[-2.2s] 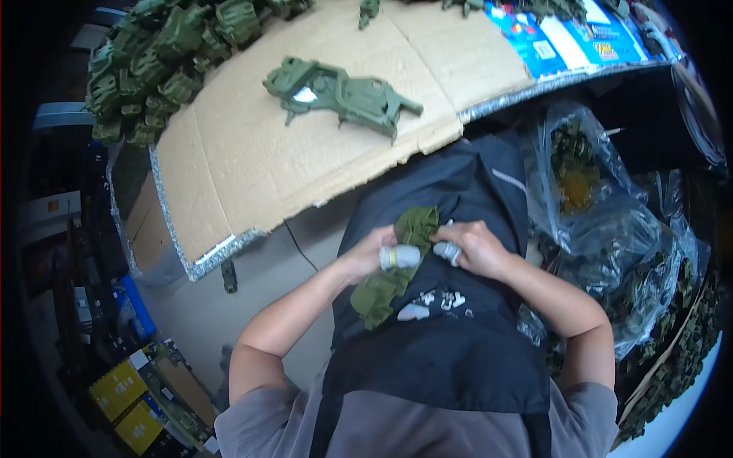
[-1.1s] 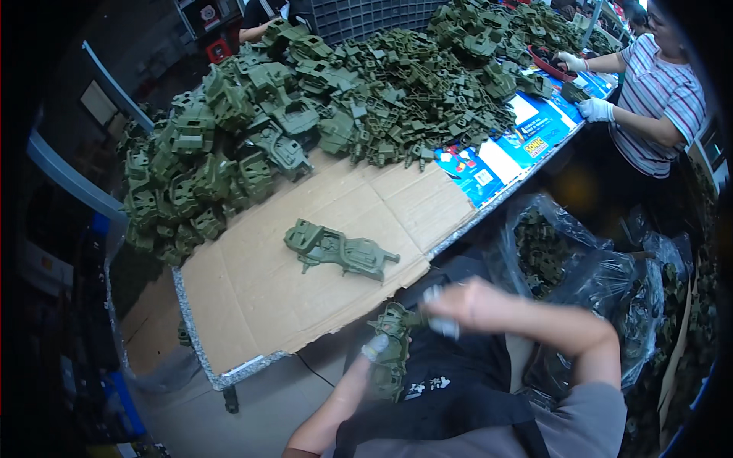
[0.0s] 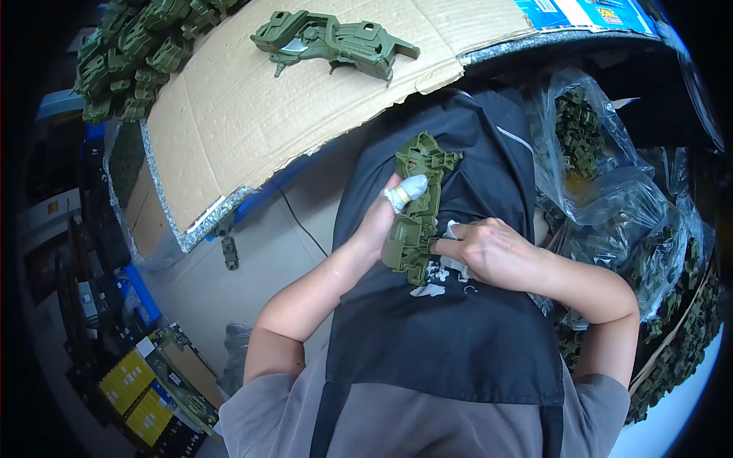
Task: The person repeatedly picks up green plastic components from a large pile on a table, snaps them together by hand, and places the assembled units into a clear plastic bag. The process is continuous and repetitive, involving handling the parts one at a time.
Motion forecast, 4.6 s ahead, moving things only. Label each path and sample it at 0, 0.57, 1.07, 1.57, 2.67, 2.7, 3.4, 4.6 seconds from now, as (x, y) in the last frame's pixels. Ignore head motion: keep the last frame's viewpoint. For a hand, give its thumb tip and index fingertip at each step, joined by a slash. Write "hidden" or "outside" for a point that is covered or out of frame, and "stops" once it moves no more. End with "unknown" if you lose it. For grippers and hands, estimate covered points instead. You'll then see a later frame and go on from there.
green plastic vehicle body half: (417, 208) (415, 204) (248, 167) (280, 138) (397, 231) (396, 231) (393, 232) (382, 227)
green plastic vehicle body half with sticker: (333, 45) (333, 45) (333, 31) (320, 129) (405, 220) (403, 221) (401, 222) (379, 216)
left hand: (417, 183)/(422, 167) (415, 180)/(418, 163) (253, 172)/(267, 132) (330, 145)/(298, 117) (402, 240)/(433, 199) (402, 240)/(433, 200) (402, 236)/(425, 197) (373, 251)/(369, 196)
right hand: (460, 257)/(450, 250) (455, 247)/(431, 241) (381, 96)/(375, 31) (388, 214)/(373, 148) (467, 237)/(438, 202) (468, 236)/(439, 203) (460, 233)/(430, 198) (403, 236)/(359, 178)

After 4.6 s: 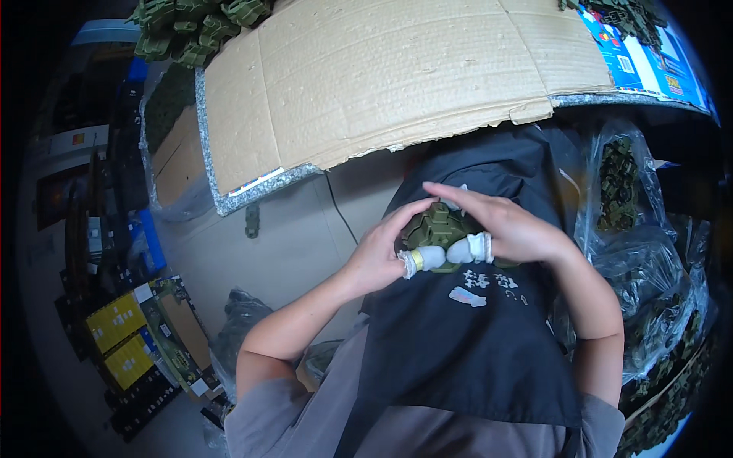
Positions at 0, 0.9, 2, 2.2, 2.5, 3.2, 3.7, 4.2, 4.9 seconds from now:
green plastic vehicle body half: (444, 238) (523, 206) hidden hidden hidden hidden hidden hidden hidden
green plastic vehicle body half with sticker: (442, 226) (537, 199) hidden hidden hidden hidden hidden hidden hidden
green plastic vehicle body half: hidden hidden hidden hidden hidden (402, 199) (325, 89) outside outside
green plastic vehicle body half with sticker: hidden hidden hidden hidden hidden (475, 179) outside outside outside
left hand: (421, 257)/(431, 202) (506, 243)/(534, 163) unknown
right hand: (458, 250)/(432, 185) (581, 228)/(598, 159) unknown

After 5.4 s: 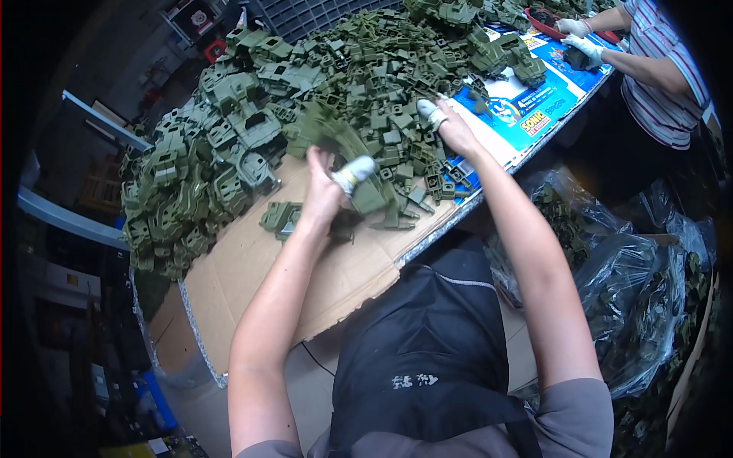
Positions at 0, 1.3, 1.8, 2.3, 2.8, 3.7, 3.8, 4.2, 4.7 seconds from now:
green plastic vehicle body half: (347, 164) (384, 362) (389, 365) (385, 348) (388, 353) (398, 359) (397, 356) (364, 354) (285, 313)
green plastic vehicle body half with sticker: (307, 222) (307, 222) (307, 222) (307, 222) (307, 222) (307, 222) (307, 222) (307, 222) (287, 316)
bunch of small green plastic pieces: (429, 166) (405, 203) stops
small green plastic axle piece: hidden (404, 331) (416, 333) (402, 309) (401, 312) (415, 320) (415, 318) hidden hidden
small green plastic axle piece: hidden hidden hidden hidden (431, 227) (407, 383) (405, 381) hidden hidden
left hand: (355, 167)/(313, 140) (389, 351)/(393, 318) (403, 357)/(411, 336) (378, 334)/(393, 314) (379, 333)/(393, 317) (394, 340)/(398, 322) (395, 338)/(398, 321) (359, 351)/(352, 308) (296, 322)/(275, 301)
right hand: (424, 109)/(432, 94) (427, 347)/(412, 333) (436, 347)/(419, 338) (449, 225)/(436, 213) (427, 247)/(421, 215) (429, 389)/(415, 384) (427, 385)/(412, 382) (350, 248)/(327, 221) (339, 350)/(326, 307)

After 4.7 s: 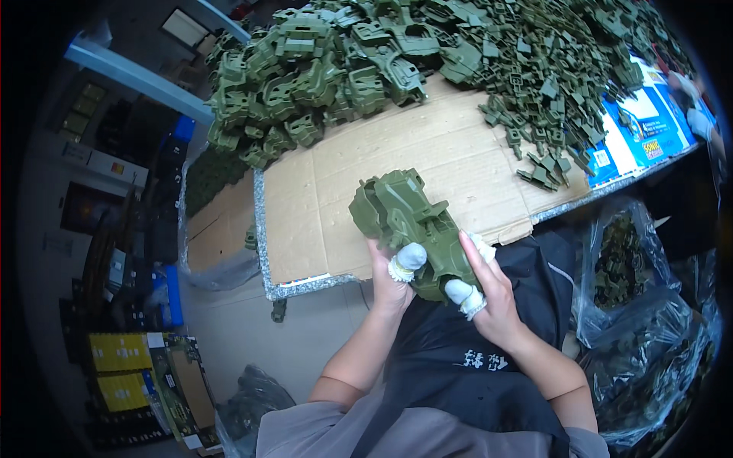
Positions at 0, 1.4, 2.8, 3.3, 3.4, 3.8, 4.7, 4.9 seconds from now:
green plastic vehicle body half: (392, 231) (454, 335) (456, 327) (497, 300) (498, 293) (548, 291) (648, 106) (655, 116)
green plastic vehicle body half with sticker: (417, 231) (462, 327) (455, 318) (508, 295) (511, 286) (548, 274) (652, 106) (659, 116)
green plastic vehicle body half: hidden hidden hidden hidden hidden hidden (297, 33) (308, 24)
green plastic vehicle body half with sticker: hidden hidden hidden hidden hidden hidden (300, 23) (311, 6)
left hand: (406, 244)/(382, 215) (453, 340)/(484, 310) (434, 343)/(439, 297) (469, 338)/(443, 250) (495, 321)/(477, 254) (478, 333)/(468, 223) (299, 46)/(284, 19) (260, 42)/(274, 39)
right hand: (452, 286)/(462, 235) (496, 343)/(484, 314) (447, 337)/(433, 293) (509, 301)/(519, 242) (514, 309)/(533, 249) (570, 321)/(595, 258) (651, 137)/(662, 116) (631, 141)/(633, 118)

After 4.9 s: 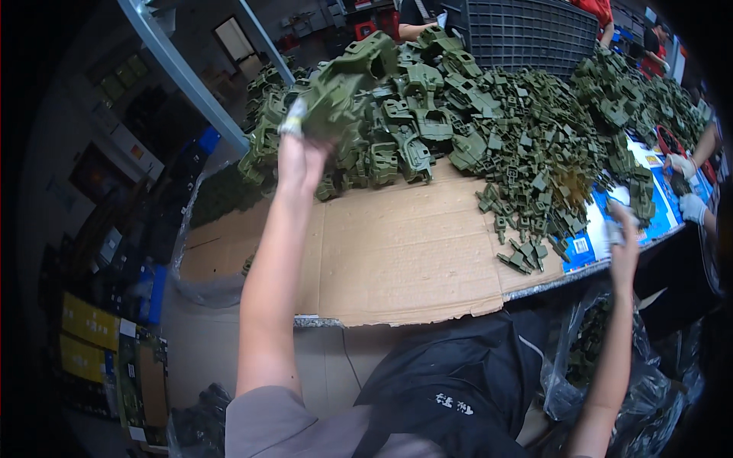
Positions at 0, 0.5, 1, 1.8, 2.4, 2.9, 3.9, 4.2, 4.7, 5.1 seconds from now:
green plastic vehicle body half: (341, 97) (421, 319) (375, 308) (430, 370) (428, 380) (427, 385) (439, 374) (435, 373) (437, 382) (439, 381)
green plastic vehicle body half with sticker: (347, 80) (437, 308) (411, 281) (432, 261) stops
small green plastic axle piece: hidden hidden (568, 252) (564, 245) (466, 405) (467, 368) (470, 350) stops
small green plastic axle piece: hidden hidden hidden hidden hidden hidden hidden (505, 252) (449, 401) (440, 406)
left hand: (299, 105)/(310, 103) (374, 308)/(392, 296) (387, 336)/(359, 279) (435, 361)/(452, 352) (439, 363)/(448, 368) (448, 380)/(462, 366) (444, 355)/(457, 348) (441, 351)/(454, 352) (446, 362)/(454, 355) (449, 364)/(455, 356)
right hand: (609, 226)/(614, 204) (488, 323)/(482, 276) (449, 334)/(454, 259) (556, 255)/(567, 241) (471, 416)/(463, 402) (479, 387)/(472, 375) (515, 271)/(512, 262) (506, 263)/(500, 253) (464, 417)/(455, 406) (451, 419)/(449, 412)

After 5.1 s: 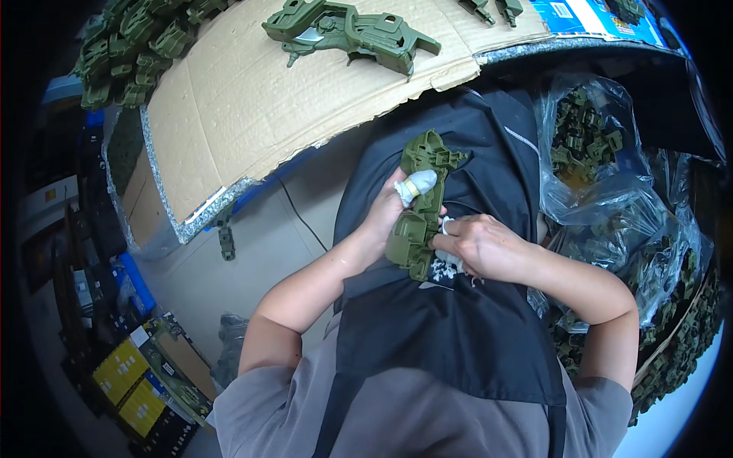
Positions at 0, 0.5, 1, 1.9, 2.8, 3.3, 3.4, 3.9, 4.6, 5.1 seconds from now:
green plastic vehicle body half: (421, 205) (340, 179) (307, 126) (399, 232) (415, 217) (424, 196) (454, 181) (520, 157) hidden outside
green plastic vehicle body half with sticker: (349, 32) (333, 25) (341, 114) (411, 221) (416, 205) (427, 180) (470, 166) (516, 132) hidden outside
left hand: (428, 177)/(431, 164) (301, 167)/(336, 135) (345, 144)/(303, 113) (415, 248)/(444, 186) (388, 250)/(375, 182) (411, 225)/(383, 134) (434, 234)/(379, 116) (414, 245)/(369, 45) (218, 20)/outside unknown
right hand: (457, 255)/(451, 246) (392, 62)/(356, 10) (393, 191)/(400, 113) (475, 234)/(450, 193) (389, 242)/(362, 186) (445, 203)/(432, 117) (482, 191)/(480, 100) (579, 213)/(610, 118) unknown

